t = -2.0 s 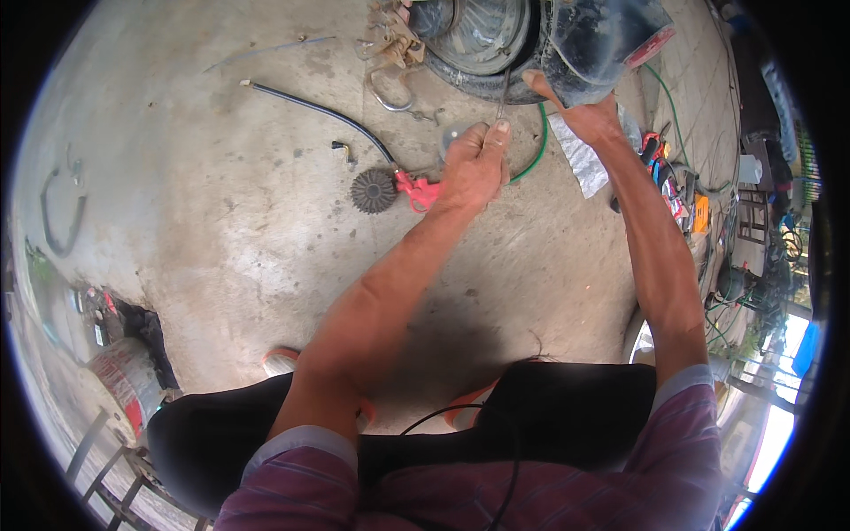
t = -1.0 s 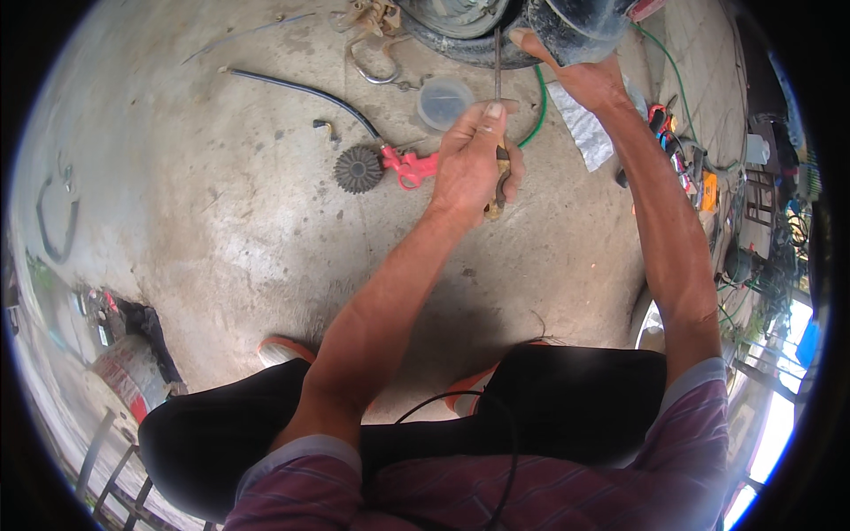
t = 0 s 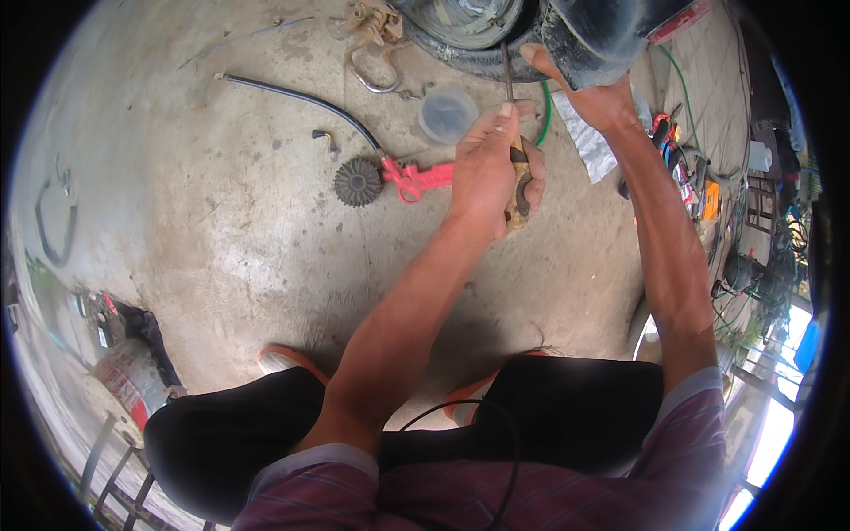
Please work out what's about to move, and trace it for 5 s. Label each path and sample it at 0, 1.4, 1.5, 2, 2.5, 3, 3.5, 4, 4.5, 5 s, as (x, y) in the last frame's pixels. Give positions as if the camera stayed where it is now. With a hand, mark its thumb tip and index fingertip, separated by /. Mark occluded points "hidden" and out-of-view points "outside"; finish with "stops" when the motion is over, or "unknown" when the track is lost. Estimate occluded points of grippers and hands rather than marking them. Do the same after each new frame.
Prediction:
yellow-handled screwdriver: (514, 135) (483, 112) (490, 113) (487, 102) (494, 125) (510, 84) (513, 77) (511, 79) (509, 82) (521, 79)
scooter wheel with black tire: (470, 24) (475, 25) (473, 17) (473, 16) (473, 1) (469, 0) outside outside outside outside
left hand: (507, 109)/(531, 115) (493, 109)/(499, 118) (496, 116)/(502, 122) (490, 99)/(500, 118) (497, 110)/(509, 142) (513, 81)/(525, 112) (522, 68)/(535, 103) (530, 58)/(534, 96) (518, 77)/(528, 120) (527, 67)/(541, 112)
right hand: (528, 59)/(538, 42) (530, 58)/(540, 44) (528, 56)/(539, 43) (523, 56)/(535, 37) (521, 58)/(536, 36) (532, 56)/(539, 45) (539, 59)/(536, 47) (532, 67)/(538, 51) (529, 68)/(533, 52) (527, 71)/(529, 63)

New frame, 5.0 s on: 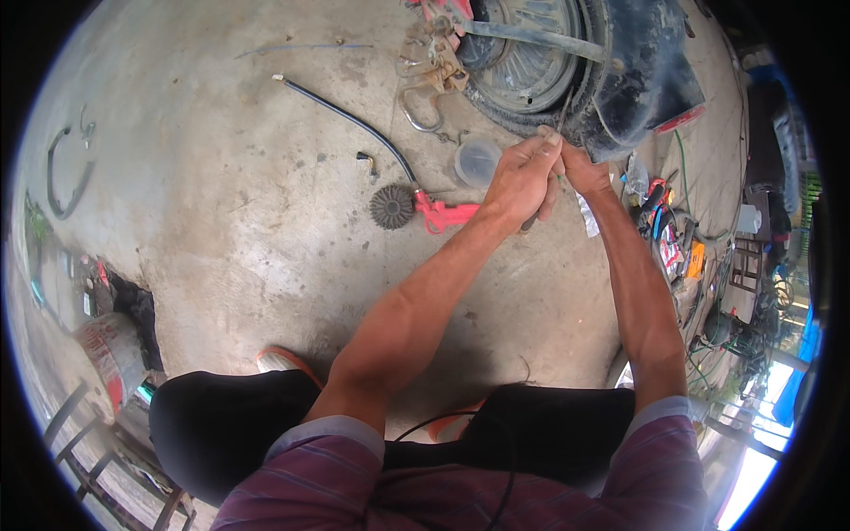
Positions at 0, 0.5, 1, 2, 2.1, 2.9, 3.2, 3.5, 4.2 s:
yellow-handled screwdriver: (554, 146) (511, 153) (509, 174) (367, 156) (364, 158) (335, 146) (323, 153) stops
clear round plastic container: (478, 161) (478, 161) (478, 161) (509, 185) (512, 186) (537, 193) (539, 193) hidden hidden
angled brass and rubber tire valve: (367, 159) (367, 159) (367, 159) (367, 159) (367, 159) (367, 159) (368, 161) (406, 148) (496, 174)
left hand: (555, 133)/(559, 171) (501, 132)/(522, 170) (507, 144)/(516, 179) (366, 160)/(358, 153) (361, 161)/(353, 153) (341, 149)/(341, 135) (349, 155)/(354, 149) (395, 150)/(394, 147) (480, 168)/(477, 172)
right hand: (548, 132)/(551, 125) (533, 128)/(537, 110) (522, 134)/(535, 123) (493, 204)/(510, 157) (503, 205)/(520, 161) (523, 210)/(542, 167) (525, 209)/(541, 167) (504, 196)/(507, 174) (500, 176)/(494, 184)

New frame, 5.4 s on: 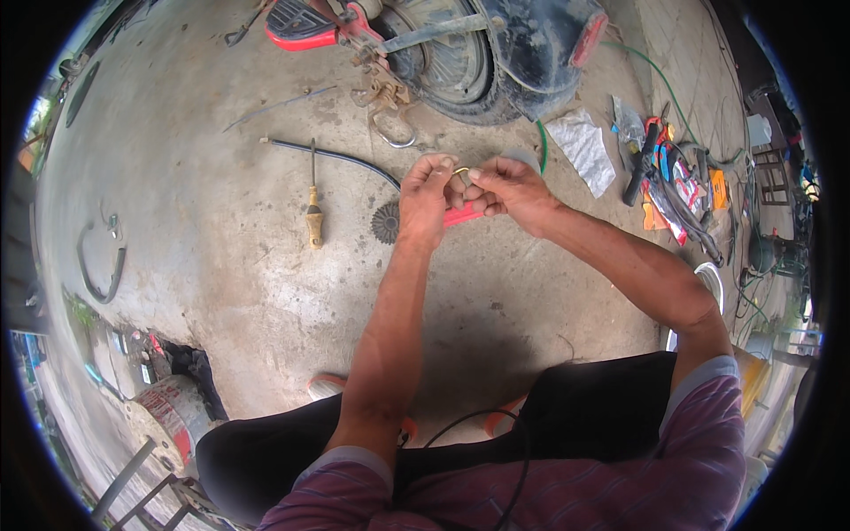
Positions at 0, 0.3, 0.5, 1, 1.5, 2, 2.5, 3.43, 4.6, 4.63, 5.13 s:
angled brass and rubber tire valve: (464, 170) (465, 167) (461, 169) (466, 167) (472, 163) (474, 158) (438, 159) (480, 116) (486, 103) stops
scooter wheel with black tire: (457, 61) (457, 61) (457, 61) (457, 61) (457, 61) (457, 61) (456, 59) (457, 80) (455, 65) stops
left hand: (445, 161)/(455, 163) (447, 160)/(457, 162) (443, 162)/(453, 163) (443, 157)/(453, 158) (427, 156)/(429, 160) (474, 167)/(480, 162) (441, 156)/(444, 156) (472, 116)/(478, 120) (487, 105)/(486, 109) (486, 106)/(485, 109) (478, 116)/(482, 115)
right hand: (473, 172)/(471, 180) (474, 169)/(471, 178) (472, 172)/(469, 180) (474, 170)/(471, 178) (482, 164)/(476, 174) (484, 162)/(473, 174) (467, 114)/(488, 106) (492, 98)/(505, 75) (500, 100)/(511, 88) (500, 101)/(510, 88) (506, 98)/(508, 87)

